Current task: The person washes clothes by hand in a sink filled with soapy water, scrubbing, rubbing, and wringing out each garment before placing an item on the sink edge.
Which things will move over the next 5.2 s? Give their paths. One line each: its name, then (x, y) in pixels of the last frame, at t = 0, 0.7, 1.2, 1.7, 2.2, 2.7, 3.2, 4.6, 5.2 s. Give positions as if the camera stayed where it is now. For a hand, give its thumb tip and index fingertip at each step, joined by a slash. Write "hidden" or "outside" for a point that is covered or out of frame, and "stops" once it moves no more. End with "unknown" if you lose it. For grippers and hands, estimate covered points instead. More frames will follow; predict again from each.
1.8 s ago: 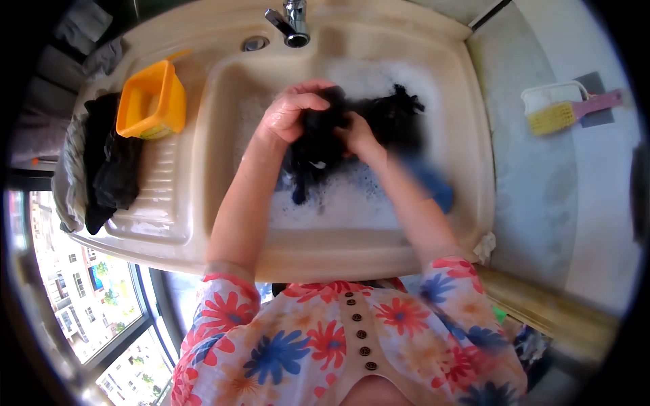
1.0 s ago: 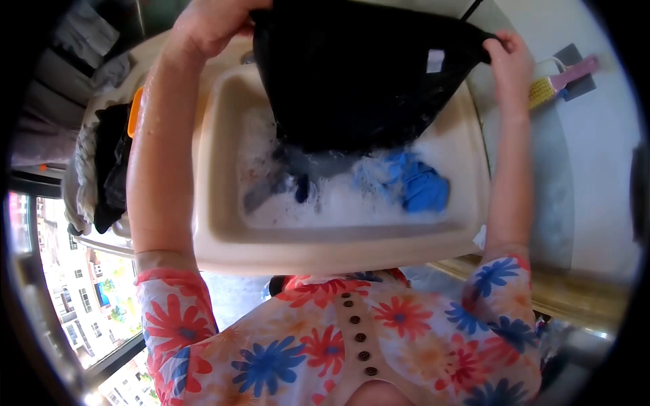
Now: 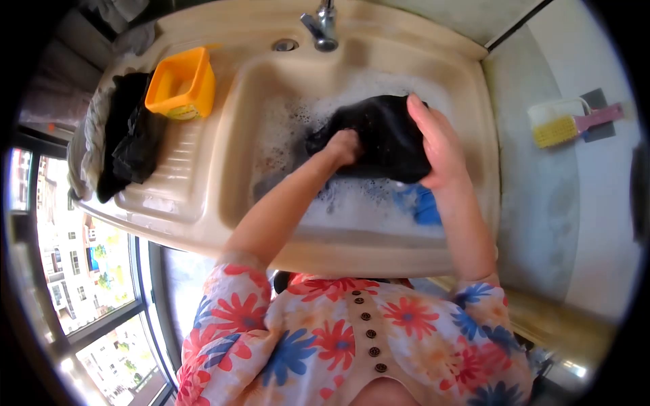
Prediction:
black garment with white label: (381, 138) (407, 144) (416, 129) (367, 131) (356, 163) (344, 137) (342, 128) (369, 149) (352, 152)
left hand: (357, 145)/(358, 142) (357, 157)/(360, 154) (354, 153)/(365, 146) (229, 131)/(230, 105) (327, 148)/(328, 141) (327, 93)/(332, 92) (267, 79)/(276, 78) (336, 117)/(346, 118) (330, 112)/(339, 120)
right hand: (413, 98)/(391, 112) (489, 103)/(455, 96) (519, 93)/(495, 79) (473, 101)/(455, 112) (358, 152)/(355, 149) (357, 141)/(355, 132) (440, 133)/(430, 129) (337, 113)/(340, 116) (359, 119)/(361, 114)

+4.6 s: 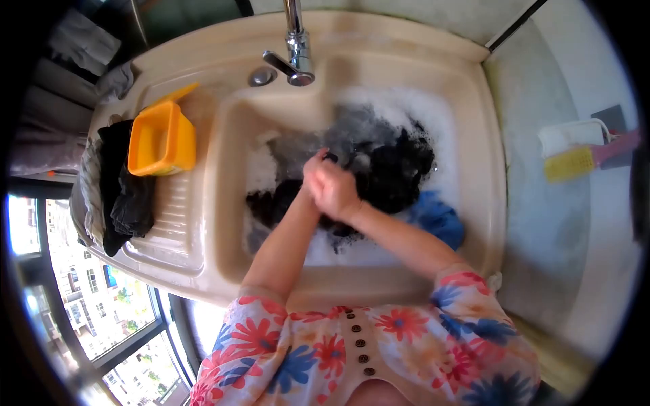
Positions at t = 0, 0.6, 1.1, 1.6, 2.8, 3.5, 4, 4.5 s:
black garment with white label: (364, 185) (346, 187) (354, 193) (349, 184) (333, 181) (348, 177) (348, 195) (341, 200)
left hand: (326, 150)/(337, 150) (320, 145)/(330, 152) (325, 143)/(337, 143) (322, 150)/(328, 156) (298, 159)/(295, 148) (317, 134)/(323, 132) (309, 133)/(326, 136) (322, 151)/(329, 151)
right hand: (324, 151)/(328, 154) (351, 152)/(352, 146) (329, 149)/(337, 150) (358, 137)/(364, 140) (379, 165)/(386, 148) (384, 125)/(389, 135) (329, 163)/(335, 161) (331, 146)/(333, 149)

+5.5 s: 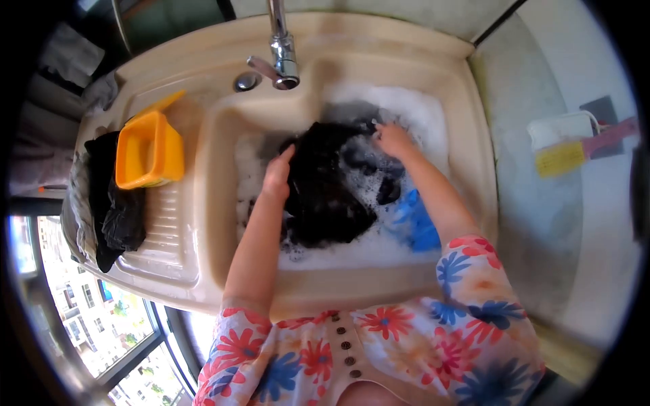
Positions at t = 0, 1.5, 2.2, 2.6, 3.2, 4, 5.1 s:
black garment with white label: (325, 187) (338, 186) (338, 164) (340, 193) (331, 178) (331, 180) (335, 189)
left hand: (290, 146)/(299, 148) (361, 140)/(359, 132) (320, 136)/(322, 135) (331, 150)/(322, 157) (303, 157)/(304, 160) (294, 138)/(294, 134) (313, 142)/(325, 142)
right hand: (374, 140)/(378, 133) (351, 167)/(346, 142) (387, 125)/(386, 118) (316, 138)/(317, 140) (382, 182)/(385, 180) (359, 128)/(359, 130) (324, 131)/(333, 137)

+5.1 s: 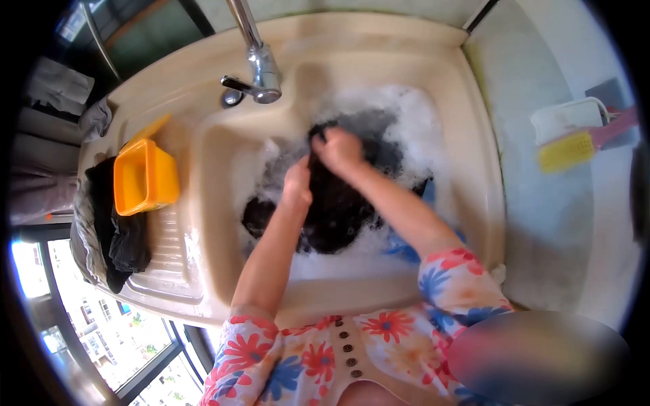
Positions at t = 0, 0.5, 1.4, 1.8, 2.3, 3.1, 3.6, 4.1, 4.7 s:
black garment with white label: (333, 198) (329, 184) (304, 163) (315, 176) (329, 174) (339, 201) (332, 204) (329, 206) (336, 219)
left hand: (307, 151)/(319, 150) (291, 158)/(292, 153) (255, 78)/(269, 67) (211, 164)/(212, 152) (297, 168)/(295, 154) (316, 188)/(315, 178) (348, 176)/(357, 171) (350, 186)/(348, 174) (349, 196)/(357, 178)
right hand: (315, 139)/(326, 144) (369, 120)/(371, 118) (341, 189)/(338, 173) (439, 78)/(445, 78) (374, 143)/(381, 141) (392, 200)/(391, 190) (371, 166)/(371, 165) (368, 203)/(366, 196) (381, 210)/(381, 208)

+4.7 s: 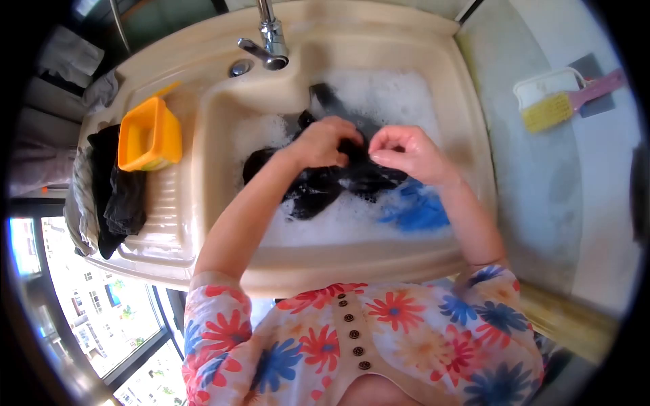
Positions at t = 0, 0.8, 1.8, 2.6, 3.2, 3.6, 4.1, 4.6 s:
black garment with white label: (333, 173) (328, 123) (340, 174) (343, 151) (346, 161) (340, 141) (344, 158) (336, 177)
left hand: (345, 156)/(353, 140) (228, 82)/(212, 84) (314, 136)/(323, 135) (312, 129)/(313, 124) (302, 131)/(314, 128) (286, 118)/(284, 117) (296, 119)/(316, 126) (315, 133)/(325, 133)
right hand: (376, 157)/(376, 156) (443, 83)/(439, 66) (315, 125)/(320, 130) (371, 111)/(374, 107) (297, 144)/(304, 142) (385, 84)/(398, 90) (295, 159)/(307, 154) (327, 113)/(334, 115)

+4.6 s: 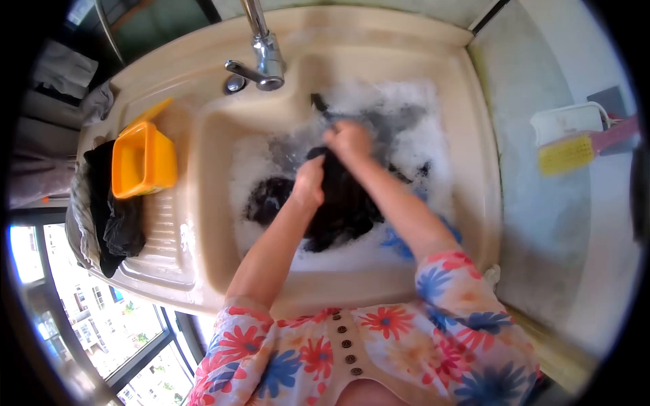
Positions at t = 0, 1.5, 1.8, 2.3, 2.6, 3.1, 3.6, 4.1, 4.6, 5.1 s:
black garment with white label: (337, 201) (332, 160) (340, 159) (351, 159) (350, 160) (330, 158) (332, 161) (334, 153) (338, 150) (336, 162)
left hand: (316, 154)/(327, 153) (288, 239)/(297, 193) (279, 172)/(279, 163) (295, 162)/(302, 162) (303, 141)/(314, 136) (275, 145)/(267, 141) (292, 136)/(308, 136) (283, 141)/(291, 143) (291, 138)/(302, 141) (303, 150)/(307, 152)
right hand: (329, 133)/(336, 135) (328, 224)/(325, 212) (418, 95)/(413, 94) (385, 125)/(386, 124) (320, 161)/(326, 157) (392, 101)/(403, 102) (335, 152)/(347, 141) (390, 96)/(401, 99) (368, 123)/(374, 116) (377, 99)/(385, 105)

